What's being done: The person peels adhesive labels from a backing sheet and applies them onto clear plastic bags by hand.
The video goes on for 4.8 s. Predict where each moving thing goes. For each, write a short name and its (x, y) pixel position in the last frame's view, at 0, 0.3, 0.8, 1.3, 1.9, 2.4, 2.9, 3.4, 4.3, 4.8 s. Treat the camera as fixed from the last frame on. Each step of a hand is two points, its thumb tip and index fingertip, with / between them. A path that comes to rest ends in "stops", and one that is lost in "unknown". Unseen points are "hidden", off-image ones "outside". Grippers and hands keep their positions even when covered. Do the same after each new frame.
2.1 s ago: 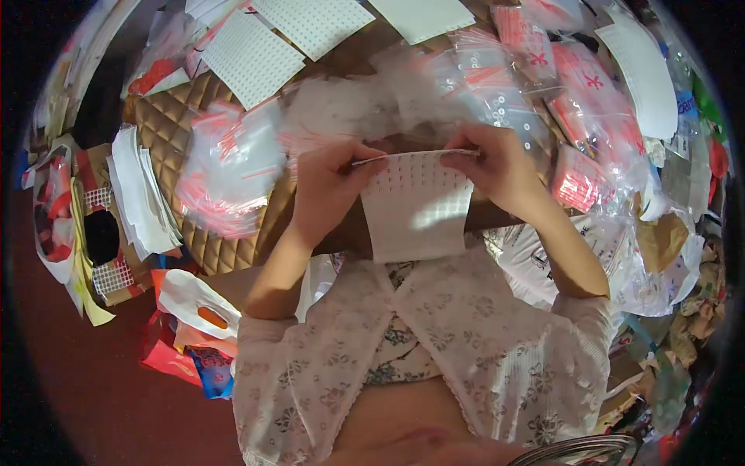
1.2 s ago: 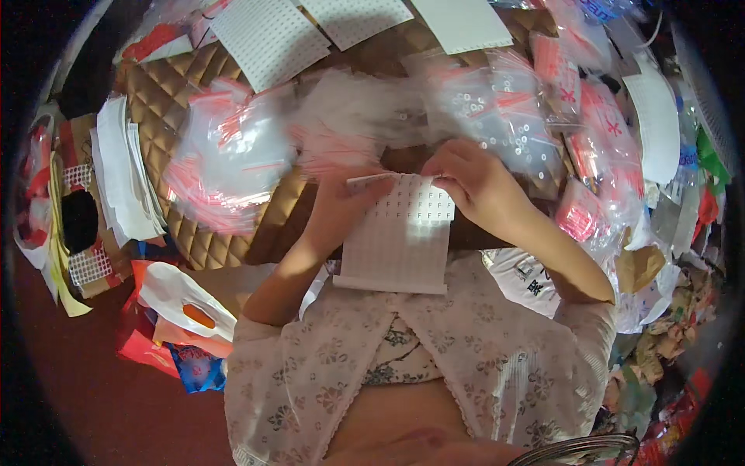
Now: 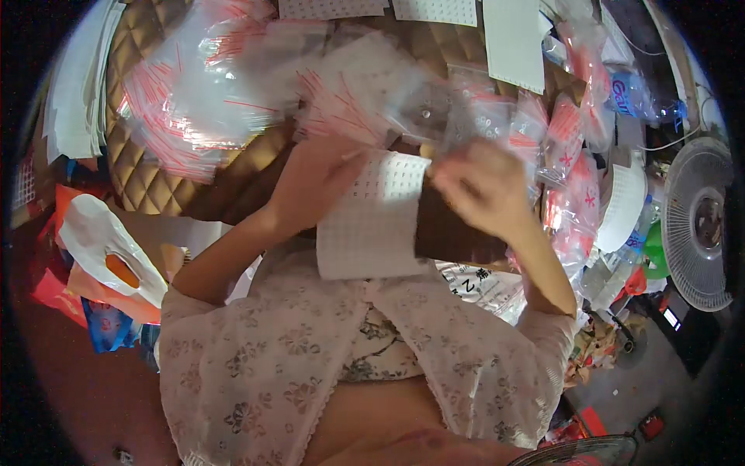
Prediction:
white label backing sheet: (372, 214) (384, 209) (383, 217) (387, 218) (385, 214) (387, 222) (388, 218) (366, 222) (393, 220) (395, 223)
left hand: (360, 159)/(366, 150) (387, 157)/(401, 131) (391, 173)/(399, 146) (395, 174)/(406, 150) (388, 166)/(399, 141) (395, 179)/(408, 157) (391, 179)/(398, 181) (362, 175)/(380, 190) (381, 190)/(391, 161) (377, 188)/(393, 161)
right hand: (444, 171)/(441, 154) (431, 99)/(450, 75) (431, 114)/(433, 91) (414, 95)/(414, 73) (426, 107)/(440, 82) (419, 124)/(424, 117) (415, 182)/(412, 167) (403, 224)/(387, 192) (438, 121)/(455, 103) (400, 129)/(400, 106)

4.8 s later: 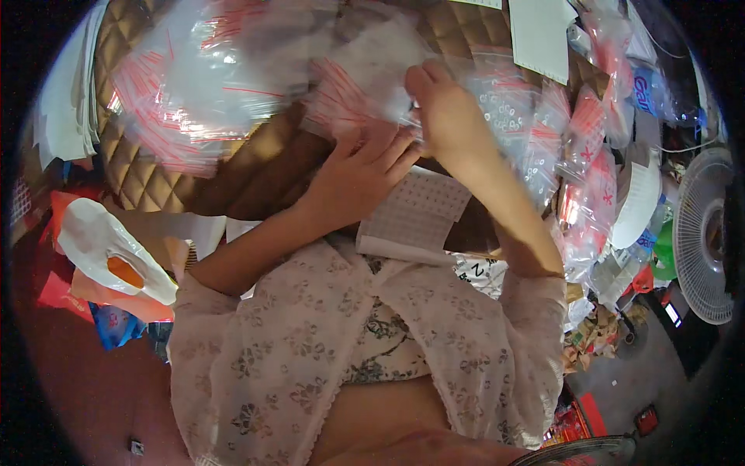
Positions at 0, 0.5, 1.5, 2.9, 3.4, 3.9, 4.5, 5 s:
white label backing sheet: (410, 214) (411, 211) (406, 231) (414, 215) (421, 208) (422, 213) stops
left hand: (391, 176)/(408, 148) (393, 173)/(405, 145) (403, 194)/(412, 186) (400, 183)/(401, 173) (393, 166)/(393, 155) (400, 170)/(397, 159) (408, 175)/(405, 164) (406, 167)/(403, 156)
right hand: (417, 115)/(417, 90) (428, 128)/(445, 108) (418, 199)/(421, 178) (473, 120)/(481, 112) (453, 107)/(482, 78) (423, 91)/(434, 73) (489, 107)/(495, 86) (462, 104)/(475, 85)

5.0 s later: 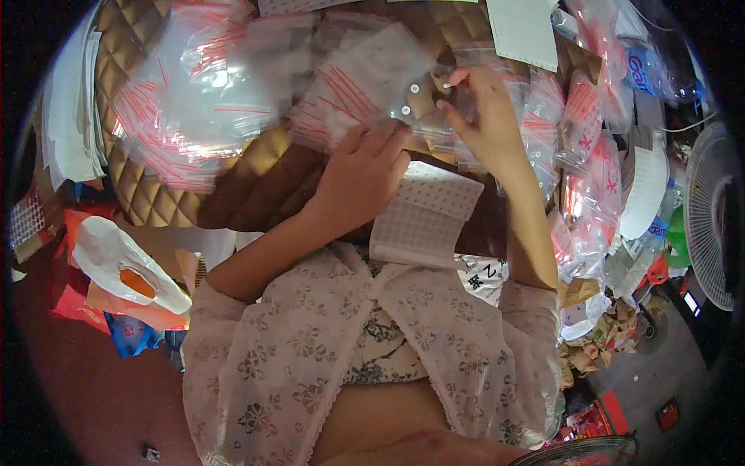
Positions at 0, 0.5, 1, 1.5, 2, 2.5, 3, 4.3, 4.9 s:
white label backing sheet: (421, 214) (422, 215) (418, 215) (407, 206) (428, 220) (429, 221) (430, 213) (412, 217) (389, 212)
clear zip bag with red stripe: (417, 98) (418, 100) (421, 97) (429, 93) (439, 105) hidden hidden hidden hidden
left hand: (397, 171)/(394, 160) (389, 174)/(387, 165) (385, 175)/(386, 161) (369, 155)/(366, 150) (392, 180)/(390, 170) (394, 181)/(393, 173) (390, 183)/(387, 176) (417, 186)/(420, 171) (382, 164)/(390, 162)
right hand: (448, 103)/(458, 82) (442, 107)/(454, 87) (439, 109)/(463, 80) (464, 138)/(473, 122) (454, 144)/(468, 123) (437, 130)/(442, 123) (459, 156)/(470, 137) (461, 197)/(464, 182) (447, 191)/(434, 171)

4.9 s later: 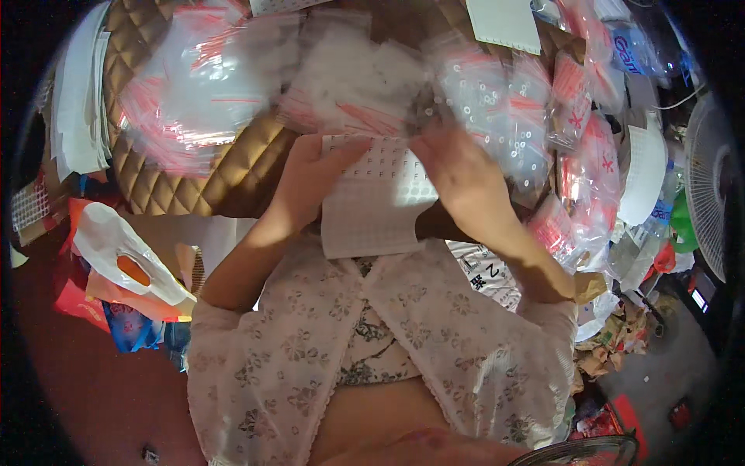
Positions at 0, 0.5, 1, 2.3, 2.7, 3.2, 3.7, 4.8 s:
white label backing sheet: (375, 192) (392, 200) (402, 210) (394, 207) (391, 214) (393, 216) (413, 218) (407, 216)
left hand: (365, 144)/(375, 144) (384, 157)/(396, 138) (399, 172)/(407, 154) (391, 172)/(401, 154) (383, 168)/(391, 176) (379, 184)/(381, 187) (400, 190)/(409, 167) (396, 192)/(397, 185)
right hand: (433, 170)/(417, 149) (429, 96)/(427, 74) (429, 106)/(434, 82) (429, 119)/(433, 106) (414, 169)/(407, 160) (431, 156)/(422, 146) (437, 107)/(438, 89) (419, 129)/(422, 111)

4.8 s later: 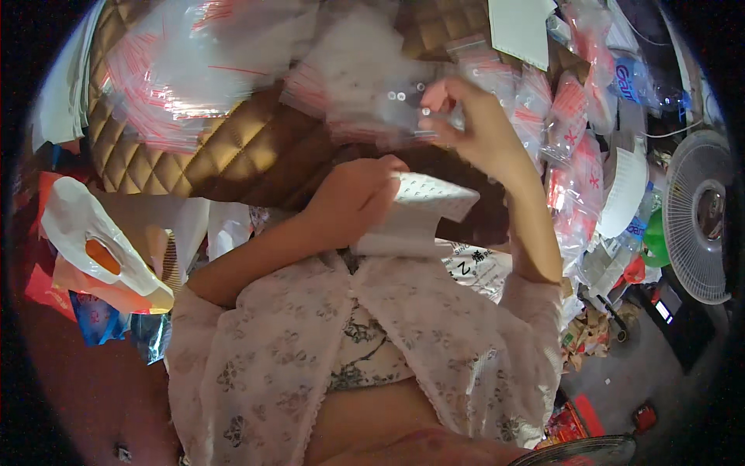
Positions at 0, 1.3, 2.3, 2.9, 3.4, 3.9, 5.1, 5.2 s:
white label backing sheet: (407, 212) (404, 219) (408, 212) (410, 204) (413, 203) (409, 205) (399, 200) (398, 199)
left hand: (399, 186)/(400, 180) (394, 180)/(395, 170) (394, 176)/(401, 160) (379, 142)/(369, 145) (405, 165)/(409, 151) (417, 169)/(426, 157) (386, 168)/(396, 146) (385, 168)/(395, 147)
right hand: (428, 126)/(435, 109) (408, 123)/(415, 105) (419, 91)/(431, 75) (451, 173)/(458, 165) (453, 176)/(458, 167) (458, 176)/(466, 166) (414, 101)/(405, 70) (417, 99)/(408, 68)

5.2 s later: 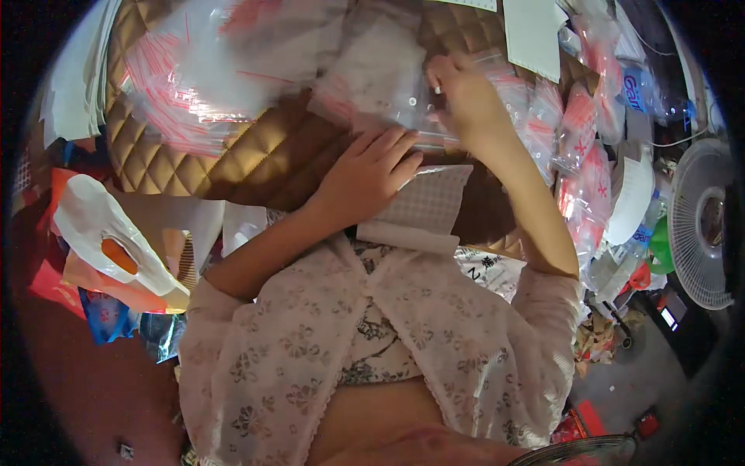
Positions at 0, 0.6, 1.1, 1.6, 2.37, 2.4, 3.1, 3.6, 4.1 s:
white label backing sheet: (417, 207) (421, 206) (421, 206) (411, 203) (395, 207) (396, 208) (420, 204) (420, 205) (423, 209)
left hand: (404, 177)/(415, 157) (404, 175)/(412, 152) (404, 174)/(411, 151) (407, 170)/(417, 153) (387, 152)/(390, 171) (383, 158)/(384, 170) (399, 167)/(410, 144) (403, 168)/(411, 143) (407, 171)/(416, 152)
right hand: (436, 110)/(428, 81) (441, 104)/(446, 90) (450, 84)/(450, 72) (442, 112)/(447, 90) (427, 180)/(424, 172) (426, 180)/(424, 174) (420, 110)/(424, 80) (434, 87)/(441, 70) (415, 99)/(424, 94)

